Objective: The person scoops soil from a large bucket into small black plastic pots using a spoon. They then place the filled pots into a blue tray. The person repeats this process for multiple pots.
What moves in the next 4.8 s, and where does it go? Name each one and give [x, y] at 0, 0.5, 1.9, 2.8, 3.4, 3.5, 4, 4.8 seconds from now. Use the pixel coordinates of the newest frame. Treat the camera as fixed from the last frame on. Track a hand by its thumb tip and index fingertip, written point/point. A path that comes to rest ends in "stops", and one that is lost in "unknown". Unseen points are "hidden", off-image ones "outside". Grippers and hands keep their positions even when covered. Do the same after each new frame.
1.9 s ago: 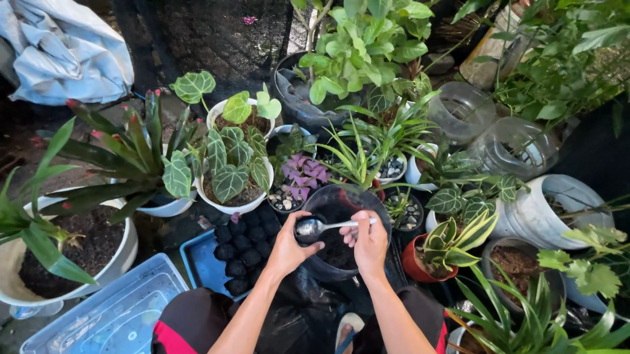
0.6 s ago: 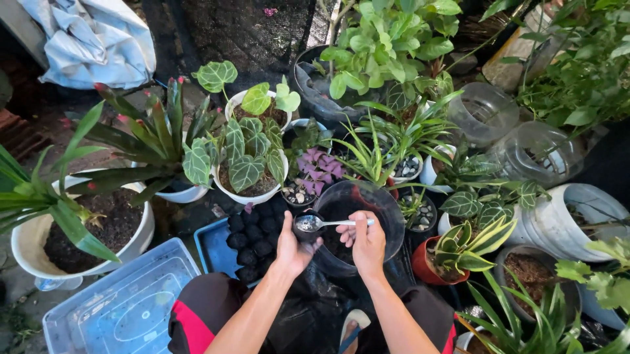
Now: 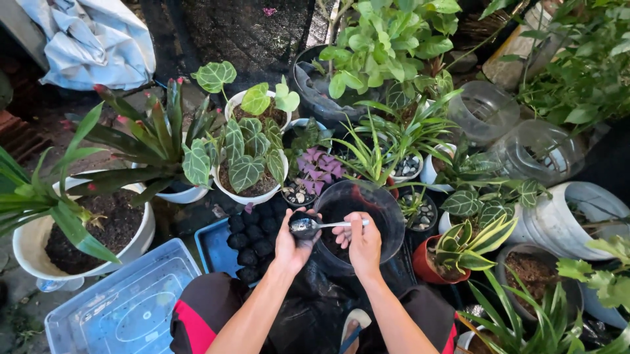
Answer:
metal spoon: [329, 225] [332, 220] [333, 226] [330, 222] [354, 211] [344, 223] [338, 237] [362, 212]
left hand: [288, 206]/[302, 208] [289, 208]/[297, 208] [290, 209]/[315, 216] [289, 207]/[303, 207] [283, 210]/[300, 211] [285, 211]/[301, 213] [289, 212]/[298, 215] [294, 211]/[308, 217]
right hand: [358, 215]/[346, 219] [361, 213]/[349, 216] [360, 217]/[348, 220] [358, 213]/[346, 218] [373, 202]/[365, 203] [347, 219]/[344, 217] [341, 228]/[334, 234] [403, 205]/[387, 207]

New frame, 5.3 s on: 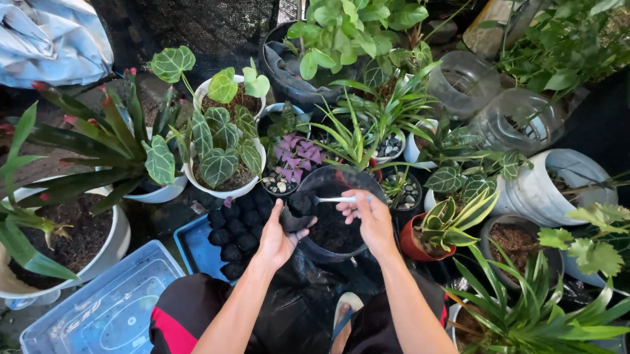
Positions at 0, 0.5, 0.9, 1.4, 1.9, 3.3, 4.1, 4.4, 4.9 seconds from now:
metal spoon: [331, 200] [330, 197] [338, 238] [351, 203] [325, 209] [335, 210] [335, 213] [331, 214] [329, 214]
left hand: [278, 199]/[293, 206] [279, 198]/[297, 202] [277, 197]/[300, 202] [273, 199]/[289, 195] [280, 201]/[295, 197] [315, 238]/[309, 199] [313, 238]/[303, 200] stops
right hand: [361, 194]/[345, 194] [366, 203]/[351, 213] [340, 242]/[337, 238] [387, 195]/[374, 197] [354, 198]/[341, 202] [365, 197]/[351, 203] [366, 199]/[351, 206] [365, 200]/[351, 208] [358, 199]/[346, 207]

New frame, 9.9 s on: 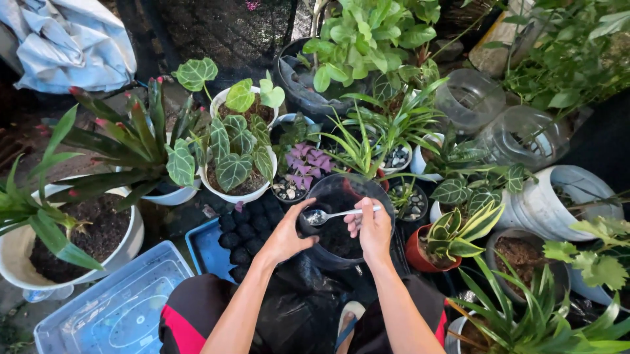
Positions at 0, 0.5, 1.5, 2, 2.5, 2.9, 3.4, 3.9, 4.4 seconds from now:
metal spoon: [342, 213] [343, 211] [328, 214] [332, 212] [327, 215] stops
small black plastic pot: [313, 219] [311, 216] [300, 222] [299, 221] [297, 222] [301, 224] [298, 223] [303, 225] [300, 220]
left hand: [319, 241]/[316, 199] [289, 200]/[305, 198] [291, 205]/[299, 209] [290, 205]/[295, 209] [287, 203]/[295, 203] [292, 205]/[297, 214] [288, 201]/[301, 206] [290, 200]/[306, 215] [285, 202]/[299, 202]
right hand: [370, 199]/[357, 206] [373, 197]/[360, 203] [355, 203]/[345, 209] stops

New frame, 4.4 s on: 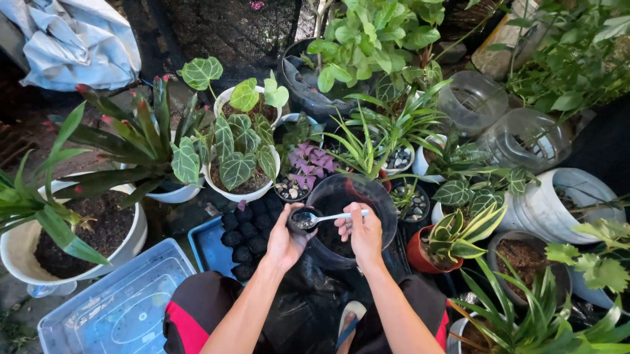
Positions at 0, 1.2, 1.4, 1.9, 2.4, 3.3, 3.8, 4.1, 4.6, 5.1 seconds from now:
metal spoon: [330, 217] [334, 216] [334, 217] [348, 212] [336, 235] [361, 207] [337, 211] [346, 203] [356, 219] [352, 213]
left hand: [288, 203]/[301, 203] [290, 202]/[308, 207] [290, 202]/[307, 205] [278, 202]/[289, 206] [287, 203]/[299, 206] [298, 205]/[310, 206] [294, 202]/[308, 206] [294, 200]/[305, 203] [294, 203]/[308, 208] [301, 203]/[311, 210]
right hand: [356, 204]/[346, 210] [360, 201]/[349, 208] [359, 202]/[348, 209] [356, 205]/[350, 206] [338, 227]/[334, 234] [396, 201]/[379, 202] [354, 221]/[346, 216] [377, 214]/[360, 210] [383, 211]/[371, 212] [385, 204]/[372, 207]

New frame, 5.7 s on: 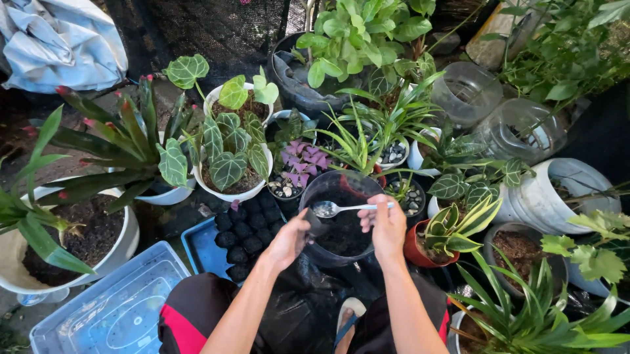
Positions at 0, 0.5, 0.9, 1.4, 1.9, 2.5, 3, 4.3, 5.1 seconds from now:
metal spoon: [350, 207] [342, 216] [344, 210] stops
left hand: [310, 223]/[315, 208] [324, 240]/[315, 206] [328, 236]/[315, 205] [325, 234]/[310, 202] stops
right hand: [384, 197]/[371, 200] [372, 198]/[360, 207] [373, 200]/[360, 205] [370, 200]/[356, 208] [367, 199]/[354, 207] [371, 198]/[358, 206] [375, 197]/[361, 205] [364, 200]/[352, 205] [366, 199]/[354, 202]

